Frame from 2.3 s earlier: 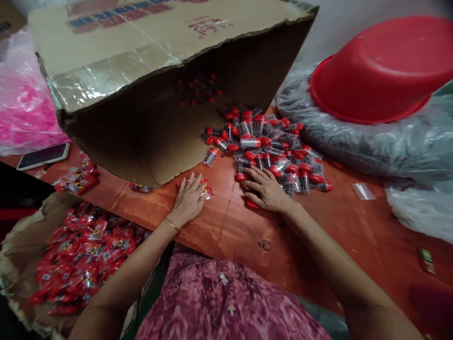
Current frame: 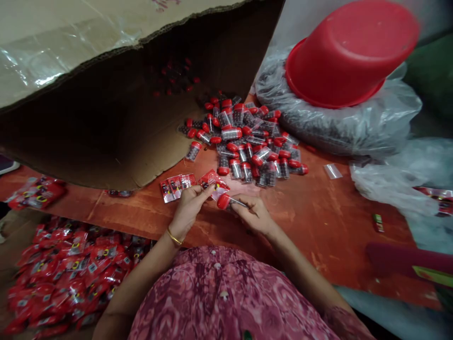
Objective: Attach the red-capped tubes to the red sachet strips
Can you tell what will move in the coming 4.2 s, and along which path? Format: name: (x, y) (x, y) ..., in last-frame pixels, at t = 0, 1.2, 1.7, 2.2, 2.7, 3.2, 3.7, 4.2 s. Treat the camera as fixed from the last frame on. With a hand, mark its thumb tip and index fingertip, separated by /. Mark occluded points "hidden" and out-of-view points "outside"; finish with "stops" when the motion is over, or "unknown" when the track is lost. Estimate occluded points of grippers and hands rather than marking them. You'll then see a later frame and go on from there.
red printed sachet: (212, 183) (204, 177) (200, 185) (127, 210) (87, 215) stops
red-capped clear tube: (232, 202) (220, 183) (210, 190) hidden hidden hidden hidden hidden
red printed sachet: hidden hidden hidden hidden hidden hidden (193, 177) (204, 177)
left hand: (217, 185)/(215, 195) (216, 182)/(214, 188) (216, 186)/(216, 191) (131, 203)/(142, 201) (192, 190)/(192, 182) (192, 182)/(193, 179) (191, 173)/(192, 173) (204, 179)/(197, 169)
right hand: (229, 206)/(228, 211) (225, 190)/(226, 192) (212, 195)/(213, 195) (226, 171)/(232, 165) (233, 189)/(234, 176) (231, 188)/(234, 177) (232, 188)/(234, 178) (211, 177)/(213, 191)

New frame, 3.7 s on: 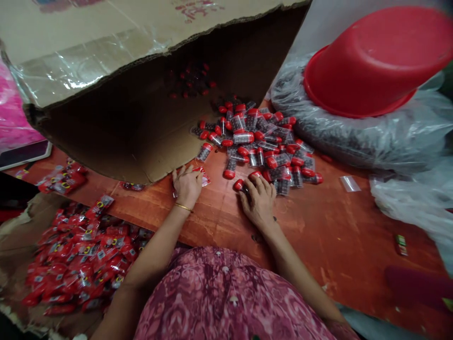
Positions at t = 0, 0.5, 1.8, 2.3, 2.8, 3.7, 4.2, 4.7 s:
red printed sachet: (202, 177) (214, 177) (220, 185) (218, 179) (209, 181) (209, 184) (138, 197) (127, 194)
red-capped clear tube: (241, 186) (248, 186) (243, 198) (233, 187) (225, 190) (218, 191) hidden hidden
red-capped clear tube: hidden (260, 179) (260, 179) (260, 179) (260, 179) (260, 179) (257, 177) (239, 177)
left hand: (201, 173)/(202, 173) (214, 179)/(207, 169) (223, 181)/(218, 188) (232, 185)/(228, 191) (225, 188)/(223, 187) (219, 183)/(219, 189) (131, 196)/(148, 194) unknown
right hand: (241, 191)/(243, 181) (221, 178)/(222, 192) (239, 200)/(241, 199) (233, 188)/(232, 189) (224, 194)/(225, 193) (217, 198)/(216, 191) (248, 180)/(253, 174) (229, 186)/(229, 179)

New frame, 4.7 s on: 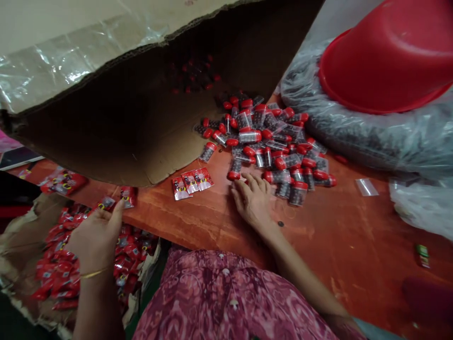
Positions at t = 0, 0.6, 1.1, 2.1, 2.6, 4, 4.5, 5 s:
red printed sachet: hidden hidden (205, 178) (222, 185) (230, 188) (187, 189) (152, 200) (152, 200)
red-capped clear tube: (245, 179) (245, 180) (250, 185) (257, 187) (250, 209) hidden hidden hidden
right hand: (234, 188)/(234, 180) (237, 192)/(235, 186) (229, 194)/(227, 190) (251, 192)/(257, 182) (260, 206)/(250, 211) (227, 188)/(226, 186) (251, 189)/(242, 182) (248, 192)/(241, 182)

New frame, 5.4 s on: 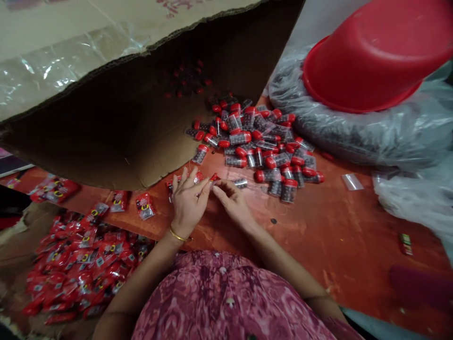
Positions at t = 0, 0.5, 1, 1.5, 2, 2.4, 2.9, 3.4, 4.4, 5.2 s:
red printed sachet: (211, 180) (206, 190) (205, 188) (206, 187) (210, 190) (211, 191) (211, 185) (214, 184) (105, 210) (124, 210)
red-capped clear tube: (239, 183) (239, 183) (233, 186) (232, 195) (229, 200) (228, 201) (230, 195) (228, 188) hidden hidden
red-capped clear tube: hidden hidden hidden hidden hidden hidden (286, 190) (286, 190) (276, 188) (269, 190)
left hand: (208, 184)/(210, 176) (214, 191)/(214, 197) (210, 183)/(206, 190) (207, 181)/(205, 187) (212, 182)/(211, 190) (214, 184)/(212, 194) (224, 190)/(222, 191) (228, 189)/(226, 195) (102, 214)/(110, 213) (198, 185)/(201, 182)
right hand: (214, 187)/(212, 187) (219, 194)/(219, 204) (239, 190)/(237, 181) (236, 199)/(238, 195) (241, 204)/(231, 198) (239, 205)/(229, 200) (237, 203)/(225, 196) (228, 196)/(228, 198) (274, 192)/(280, 180) (264, 192)/(270, 182)

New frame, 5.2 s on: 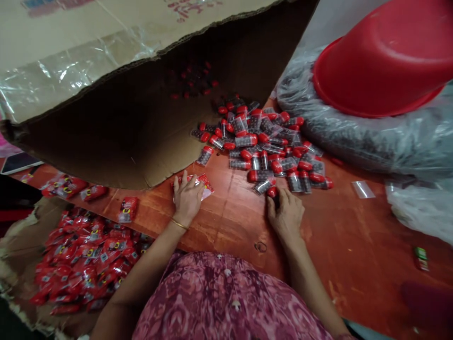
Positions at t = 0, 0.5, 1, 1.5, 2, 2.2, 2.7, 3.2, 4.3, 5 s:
red printed sachet: hidden (207, 185) (222, 180) (231, 191) (230, 189) (230, 190) (232, 195) (228, 191) (140, 201) (140, 201)
red-capped clear tube: (274, 195) (272, 196) (280, 197) (280, 197) (278, 198) (274, 203) (245, 215) (242, 206) hidden hidden
left hand: (202, 187)/(205, 184) (204, 185)/(206, 182) (222, 185)/(220, 177) (235, 194)/(230, 197) (228, 185)/(226, 191) (231, 187)/(228, 193) (233, 191)/(231, 195) (241, 197)/(235, 200) (155, 195)/(172, 200) (211, 187)/(214, 182)
right hand: (269, 196)/(275, 186) (263, 198)/(267, 189) (227, 189)/(222, 191) (237, 195)/(233, 206) (282, 204)/(283, 194) (279, 209)/(271, 202) (253, 212)/(245, 212) (248, 208)/(241, 204) (254, 190)/(258, 183) (245, 193)/(245, 187)

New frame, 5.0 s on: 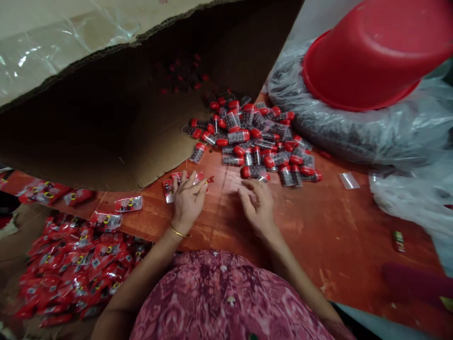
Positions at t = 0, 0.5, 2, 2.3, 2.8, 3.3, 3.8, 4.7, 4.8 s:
red printed sachet: (207, 180) (226, 185) (217, 191) (217, 190) (217, 191) (216, 193) (216, 193) (220, 189) (221, 189)
red-capped clear tube: (253, 172) (253, 172) (246, 202) (245, 205) (237, 207) (240, 208) (236, 211) (239, 209) (239, 208)
left hand: (205, 186)/(208, 179) (221, 190)/(222, 195) (222, 184)/(218, 192) (221, 183)/(217, 193) (225, 186)/(218, 197) (221, 185)/(216, 197) (218, 185)/(214, 200) (232, 201)/(228, 200) (234, 201)/(230, 200)
right hand: (240, 190)/(239, 183) (235, 187)/(232, 194) (255, 204)/(249, 203) (251, 215)/(248, 205) (251, 217)/(238, 217) (253, 217)/(242, 215) (251, 218)/(239, 216) (248, 217)/(236, 216) (247, 217)/(236, 215)

